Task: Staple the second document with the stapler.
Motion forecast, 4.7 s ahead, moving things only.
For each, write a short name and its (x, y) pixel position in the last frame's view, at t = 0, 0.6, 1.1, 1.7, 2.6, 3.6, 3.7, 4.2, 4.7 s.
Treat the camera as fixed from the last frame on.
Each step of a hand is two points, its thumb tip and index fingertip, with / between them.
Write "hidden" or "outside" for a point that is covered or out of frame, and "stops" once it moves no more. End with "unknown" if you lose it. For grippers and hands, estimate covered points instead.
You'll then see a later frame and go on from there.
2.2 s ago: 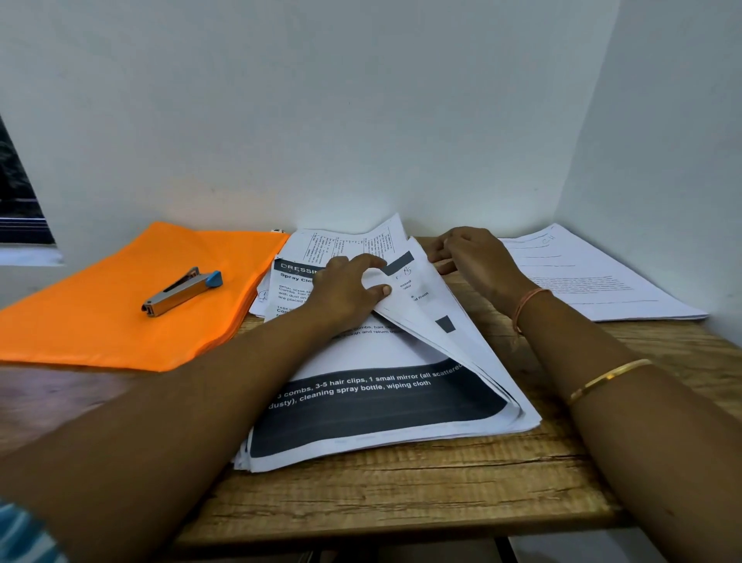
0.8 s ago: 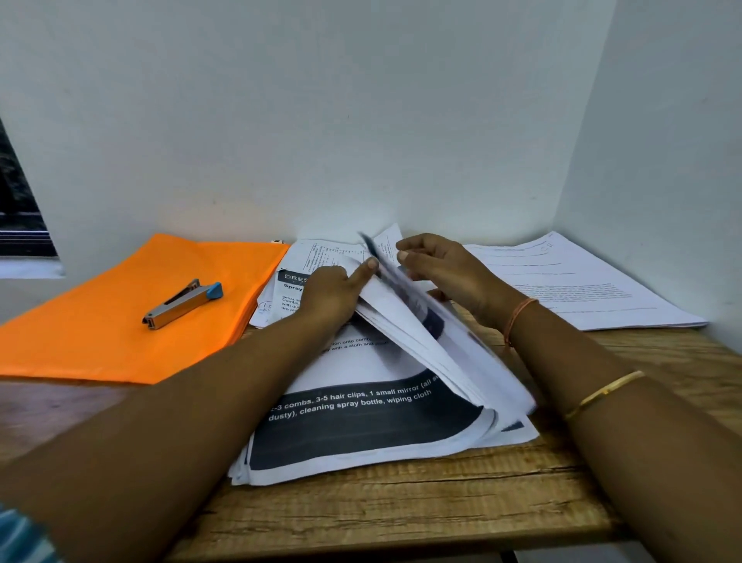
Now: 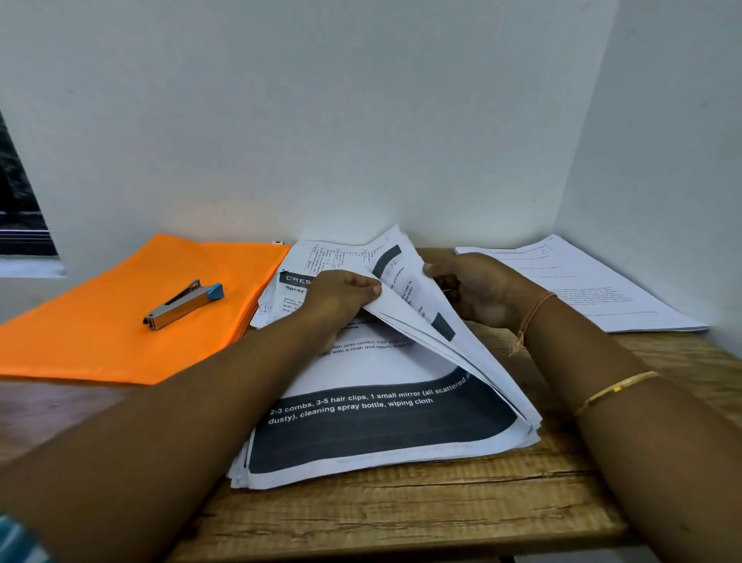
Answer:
left hand: (381, 292)/(382, 289) (379, 283)/(355, 247) (377, 286)/(382, 254) (369, 283)/(365, 295) (394, 273)/(340, 234) (387, 297)/(364, 274) (387, 297)/(360, 271) (384, 290)/(394, 279) (402, 298)/(389, 293)
right hand: (423, 275)/(424, 280) (404, 294)/(406, 294) (394, 297)/(398, 298) (443, 294)/(437, 292) (406, 254)/(397, 277) (413, 302)/(408, 260) (424, 277)/(419, 237) (419, 255)/(415, 227) (411, 311)/(411, 263)

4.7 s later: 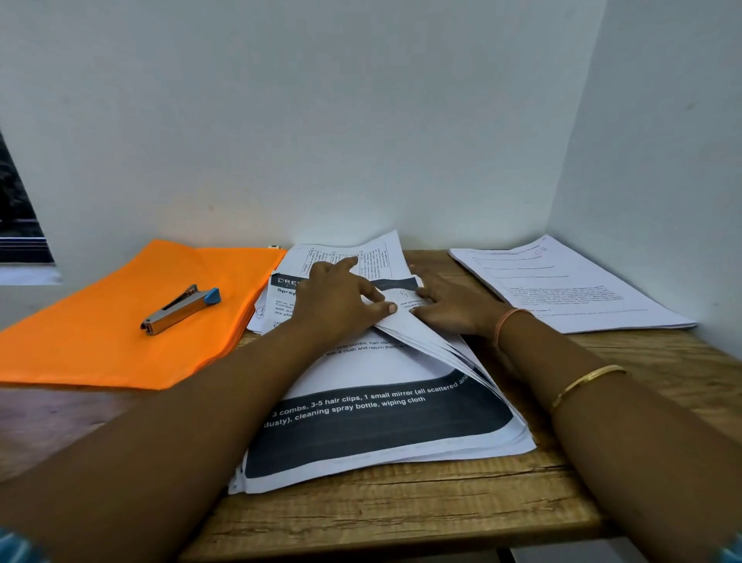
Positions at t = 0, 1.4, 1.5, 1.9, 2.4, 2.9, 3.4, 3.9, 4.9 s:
left hand: (396, 301)/(384, 296) (382, 303)/(386, 301) (383, 304)/(385, 301) (386, 307)/(375, 240) (376, 296)/(391, 284) (390, 300)/(385, 294) (392, 299)/(385, 293) (389, 304)/(371, 256) (377, 257)/(340, 233)
right hand: (406, 314)/(405, 266) (404, 312)/(404, 272) (401, 312)/(404, 268) (423, 245)/(411, 234) (416, 250)/(413, 224) (395, 313)/(406, 257) (402, 312)/(397, 264) (426, 260)/(422, 223) (409, 306)/(393, 289)

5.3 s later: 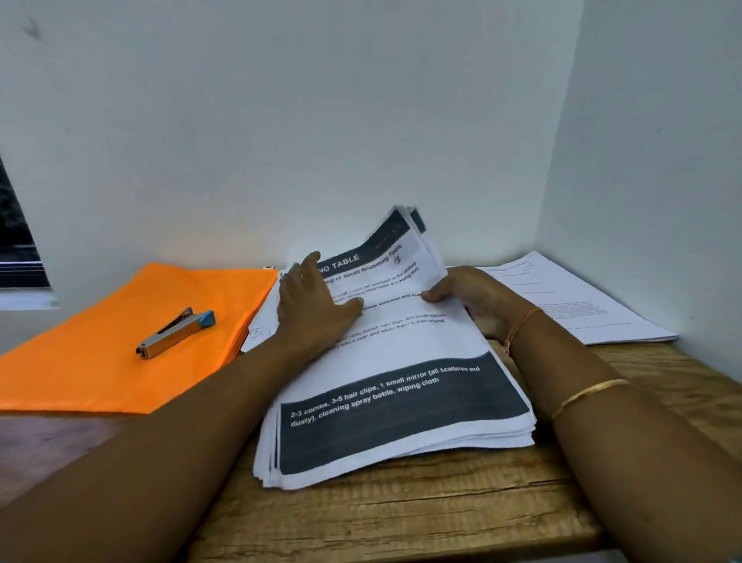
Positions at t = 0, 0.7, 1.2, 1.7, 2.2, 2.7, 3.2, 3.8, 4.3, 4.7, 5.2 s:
stack of printed sheets with black bands: (377, 342) (382, 258) (391, 172) (376, 218) (324, 226) (361, 249) (395, 243) (407, 231) (390, 204) (387, 240) (380, 227)
left hand: (360, 295)/(313, 250) (337, 256)/(336, 248) (331, 211)/(331, 194) (329, 248)/(331, 248) (317, 264)/(316, 256) (292, 252)/(288, 246) (286, 261)/(291, 262) (299, 277)/(305, 267) (316, 292)/(306, 285) (313, 316)/(304, 299) (306, 301)/(302, 292)
right hand: (428, 302)/(414, 293) (438, 272)/(425, 267) (444, 231)/(435, 216) (434, 253)/(417, 263) (378, 267)/(366, 283) (430, 281)/(417, 278) (479, 251)/(474, 253) (503, 236)/(489, 245) (480, 223)/(469, 226) (461, 270)/(456, 266) (459, 267)/(449, 268)

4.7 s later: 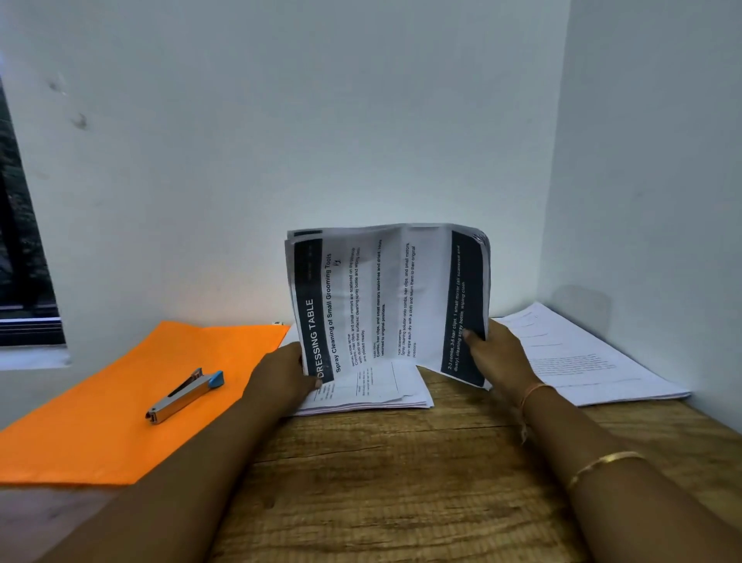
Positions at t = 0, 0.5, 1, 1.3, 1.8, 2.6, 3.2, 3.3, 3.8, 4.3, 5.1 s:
stack of printed sheets with black bands: (391, 297) (384, 286) (396, 295) (403, 283) (387, 304) (368, 283) (413, 299) (419, 294) (407, 298) (396, 252) (393, 271)
left hand: (320, 374)/(311, 356) (313, 359)/(309, 349) (288, 331)/(297, 328) (295, 342)/(301, 341) (305, 340)/(316, 342) (338, 317)/(342, 312) (305, 312)/(310, 309) (301, 309)/(309, 310) (343, 372)/(359, 348) (343, 315)/(346, 297) (339, 338)/(341, 324)
right hand: (465, 326)/(460, 321) (462, 324)/(452, 324) (475, 315)/(467, 312) (482, 311)/(478, 306) (478, 328)/(473, 330) (416, 298)/(386, 326) (440, 332)/(429, 323) (443, 332)/(431, 323) (453, 317)/(443, 314) (450, 282)/(441, 276) (435, 355)/(426, 339)

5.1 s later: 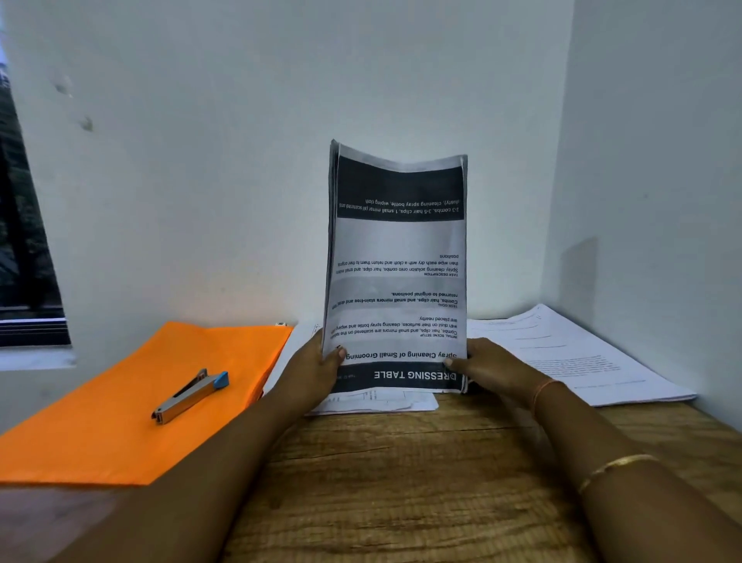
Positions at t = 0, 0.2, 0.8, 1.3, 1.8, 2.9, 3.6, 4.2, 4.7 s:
stack of printed sheets with black bands: (398, 273) (398, 272) (392, 274) (392, 274) (375, 289) (356, 294) (379, 311) (384, 312) (393, 315)
left hand: (344, 339)/(345, 326) (345, 338)/(344, 327) (345, 338)/(346, 326) (347, 340)/(345, 328) (347, 351)/(351, 339) (345, 324)/(346, 313) (260, 310)/(262, 313) (247, 325)/(252, 321) (257, 317)/(255, 314)
right hand: (440, 357)/(429, 340) (444, 363)/(431, 349) (447, 374)/(441, 366) (449, 373)/(437, 359) (449, 327)/(439, 322) (391, 343)/(380, 338) (439, 367)/(420, 362) (445, 363)/(430, 355) (456, 361)/(446, 352)

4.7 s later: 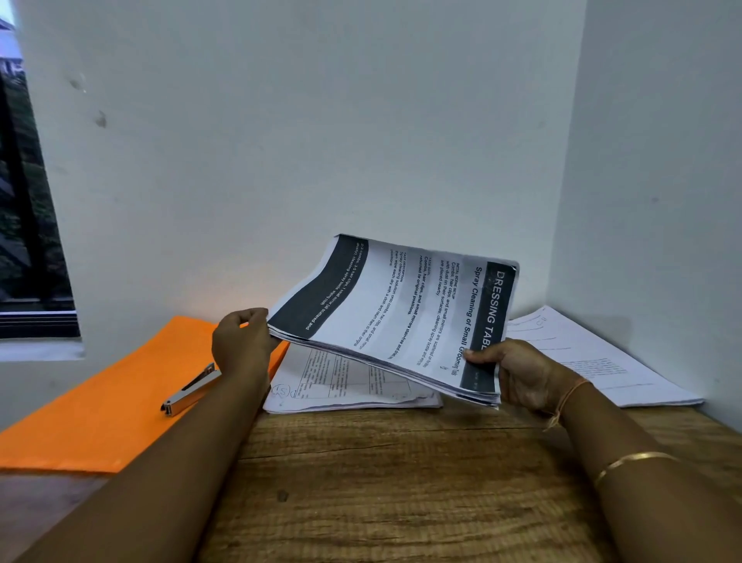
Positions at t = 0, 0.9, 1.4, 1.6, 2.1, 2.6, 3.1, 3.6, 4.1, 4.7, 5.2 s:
stack of printed sheets with black bands: (400, 313) (403, 316) (386, 283) (390, 297) (409, 298) (415, 295) (394, 285) (421, 281) (403, 305) (394, 301) (423, 289)
left hand: (265, 313)/(263, 310) (282, 306)/(272, 319) (308, 323)/(300, 312) (312, 350)/(299, 332) (309, 332)/(303, 322) (329, 321)/(325, 332) (317, 314)/(316, 313) (370, 317)/(365, 314) (317, 316)/(322, 316) (297, 304)/(304, 310) (306, 290)/(313, 310)
right hand: (461, 360)/(452, 352) (464, 361)/(453, 350) (479, 312)/(459, 307) (477, 325)/(466, 329) (488, 327)/(479, 322) (491, 338)/(481, 328) (518, 290)/(483, 308) (428, 318)/(414, 323) (432, 338)/(417, 330) (425, 345)/(410, 326) (459, 337)/(447, 320)

